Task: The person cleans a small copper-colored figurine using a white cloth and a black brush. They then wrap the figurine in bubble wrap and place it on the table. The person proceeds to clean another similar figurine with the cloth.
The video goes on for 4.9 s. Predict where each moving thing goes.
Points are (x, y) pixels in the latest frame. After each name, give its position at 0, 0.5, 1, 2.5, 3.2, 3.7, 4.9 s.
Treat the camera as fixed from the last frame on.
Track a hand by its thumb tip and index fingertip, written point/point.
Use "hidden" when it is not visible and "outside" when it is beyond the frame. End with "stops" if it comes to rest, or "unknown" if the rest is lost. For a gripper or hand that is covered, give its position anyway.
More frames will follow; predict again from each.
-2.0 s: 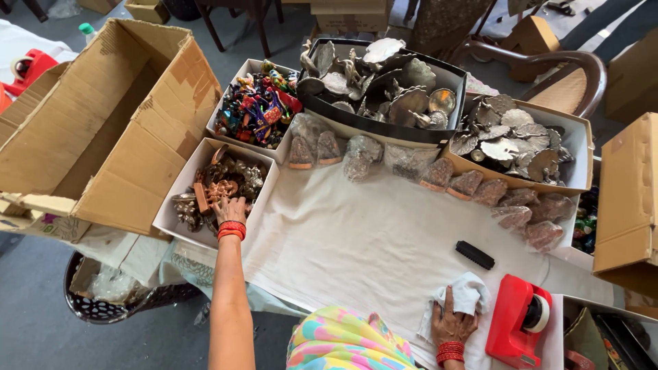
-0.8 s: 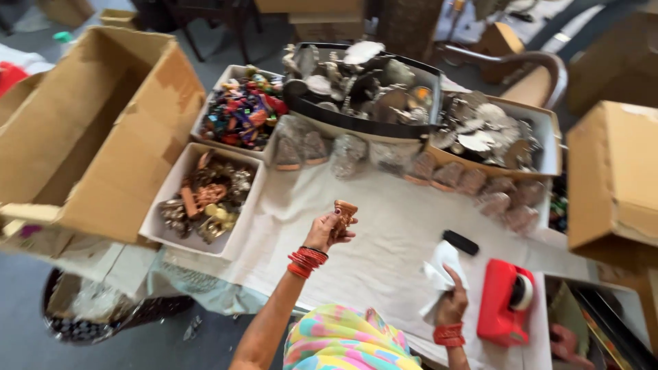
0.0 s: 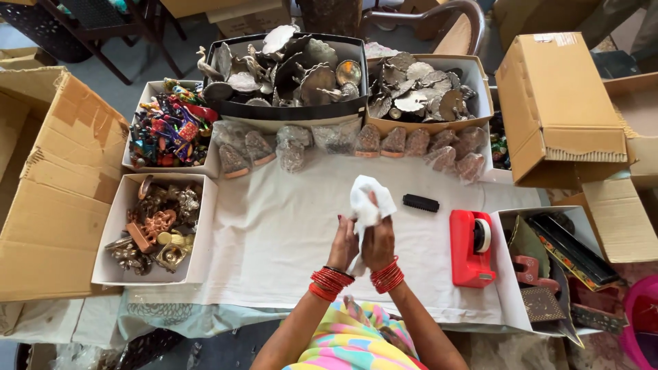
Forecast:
white cloth: (369, 206) (384, 217) (367, 225) (389, 188) (376, 198) (369, 217) (371, 212)
left hand: (340, 219)/(361, 213) (358, 219)/(382, 218) (351, 206)/(375, 204) (365, 210)/(383, 202) (360, 199)/(382, 197) (357, 200)/(378, 200) (347, 196)/(372, 191)
right hand: (368, 218)/(374, 194) (366, 238)/(383, 211) (368, 252)/(367, 228) (379, 215)/(392, 192) (370, 221)/(385, 194) (358, 232)/(371, 205) (367, 227)/(380, 199)

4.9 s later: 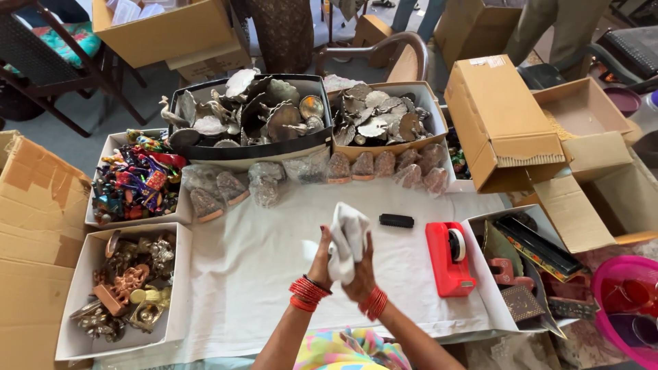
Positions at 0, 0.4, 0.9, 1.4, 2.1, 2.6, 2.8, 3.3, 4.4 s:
white cloth: (347, 241) (337, 249) (352, 229) (363, 218) (360, 225) (354, 222) (338, 252) (348, 222) (348, 235)
left hand: (322, 227)/(345, 220) (306, 226)/(337, 218) (316, 233)/(353, 230) (324, 231)/(356, 225) (317, 226)/(350, 217) (329, 236)/(351, 230) (311, 230)/(342, 223) (323, 238)/(350, 232) (324, 238)/(333, 236)
right hand: (344, 255)/(354, 226) (350, 250)/(355, 227) (341, 240)/(362, 211) (354, 232)/(369, 210) (349, 239)/(347, 230) (346, 241)/(354, 217) (333, 274)/(344, 246) (345, 238)/(344, 219) (364, 264)/(350, 265)

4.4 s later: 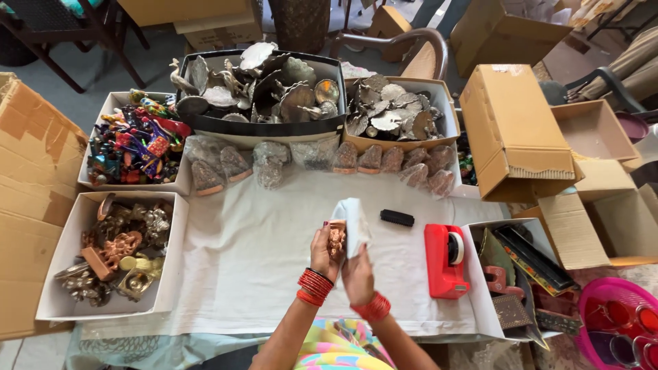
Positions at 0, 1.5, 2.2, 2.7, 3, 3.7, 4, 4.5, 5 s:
small copper figurine: (336, 238) (293, 264) (300, 283) (298, 292) (290, 282) (288, 252) stops
white cloth: (353, 224) (338, 227) (334, 226) (335, 221) (330, 213) (361, 238) (339, 253) (324, 231) (320, 229)
left hand: (328, 224)/(337, 223) (283, 254)/(286, 248) (294, 272)/(299, 268) (293, 282)/(299, 279) (290, 277)/(286, 270) (283, 254)/(279, 243) (318, 260)/(324, 252) (348, 243)/(341, 229) (331, 238)/(327, 227)
right hand: (365, 254)/(352, 254) (348, 237)/(353, 225) (332, 227)/(335, 225) (315, 214)/(315, 216) (344, 207)/(340, 206) (379, 213)/(377, 206) (362, 224)/(360, 223) (351, 251)/(348, 227) (365, 250)/(361, 244)

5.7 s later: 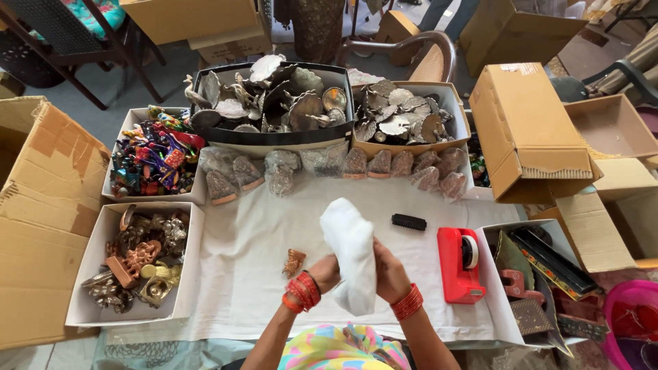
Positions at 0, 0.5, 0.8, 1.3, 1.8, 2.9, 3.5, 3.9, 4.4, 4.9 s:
white cloth: (351, 253) (329, 268) (335, 261) (354, 247) (350, 223) (361, 188) (370, 213) (372, 218) (379, 233) (359, 273)
left hand: (346, 270)/(352, 263) (346, 233)/(361, 225) (343, 238)/(352, 235) (298, 216)/(320, 220) (313, 220)/(303, 210) (323, 187)/(304, 145) (306, 209)/(327, 186) (312, 224)/(331, 215) (330, 256)/(340, 243) (334, 230)/(335, 204)
right hand: (377, 242)/(358, 235) (364, 256)/(356, 254) (367, 254)/(365, 256) (412, 221)/(410, 222) (395, 231)/(398, 211) (405, 207)/(415, 177) (426, 223)/(413, 214) (430, 230)/(420, 217) (420, 226)/(431, 203) (404, 232)/(409, 210)

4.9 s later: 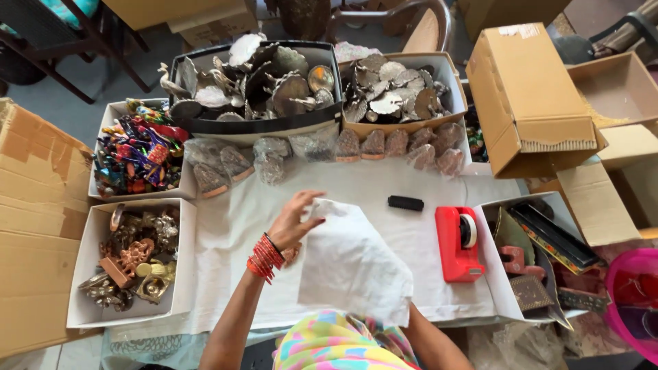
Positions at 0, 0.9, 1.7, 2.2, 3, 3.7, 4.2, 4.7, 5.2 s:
small copper figurine: (292, 254) (328, 230) (358, 213) (356, 208) (363, 224) (370, 223) (368, 224) (361, 220) (359, 212)
white cloth: (353, 262) (380, 238) (368, 237) (359, 247) (383, 215) (392, 195) (389, 219) (374, 226) (368, 216)
left hand: (325, 220)/(325, 193) (322, 212)/(331, 211) (351, 205)/(358, 192) (345, 205)/(350, 186) (350, 217)/(367, 203) (344, 209)/(373, 196) (350, 213)/(377, 199) (344, 214)/(369, 200) (345, 215)/(366, 196)
right hand: (397, 218)/(401, 195) (379, 230)/(374, 213) (349, 270)/(349, 247) (372, 238)/(372, 213) (372, 233)/(365, 214) (379, 218)/(371, 205) (358, 238)/(363, 214) (362, 239)/(359, 217) (372, 233)/(361, 216)

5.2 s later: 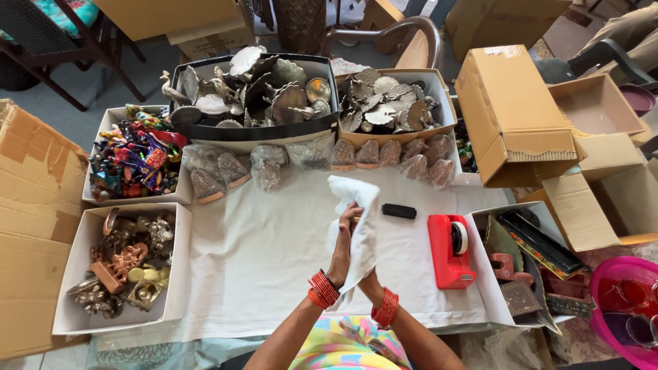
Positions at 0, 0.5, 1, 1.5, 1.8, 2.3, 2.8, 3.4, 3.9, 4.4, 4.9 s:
small copper figurine: (354, 220) (350, 221) (354, 226) (359, 231) (355, 227) (348, 221) (343, 226) (337, 231) (354, 240) hidden hidden
white cloth: (360, 226) (363, 241) (363, 248) (367, 242) (367, 254) (356, 239) (350, 253) (352, 255) (363, 252) (360, 232) (355, 240)
left hand: (340, 224)/(359, 206) (346, 221)/(356, 216) (358, 227)/(362, 222) (343, 233)/(365, 226) (359, 229)/(357, 222) (348, 227)/(350, 220) (323, 221)/(327, 213) (327, 226)/(340, 213) (341, 239)/(357, 225) (358, 236)/(367, 229) (338, 233)/(356, 229)
right hand: (364, 243)/(353, 227) (354, 247)/(352, 227) (365, 241)/(346, 230) (367, 242)/(356, 228) (363, 242)/(348, 227) (350, 238)/(346, 216) (355, 254)/(343, 240) (335, 261)/(343, 238) (339, 277)/(343, 255) (374, 239)/(354, 231) (340, 262)/(343, 245)

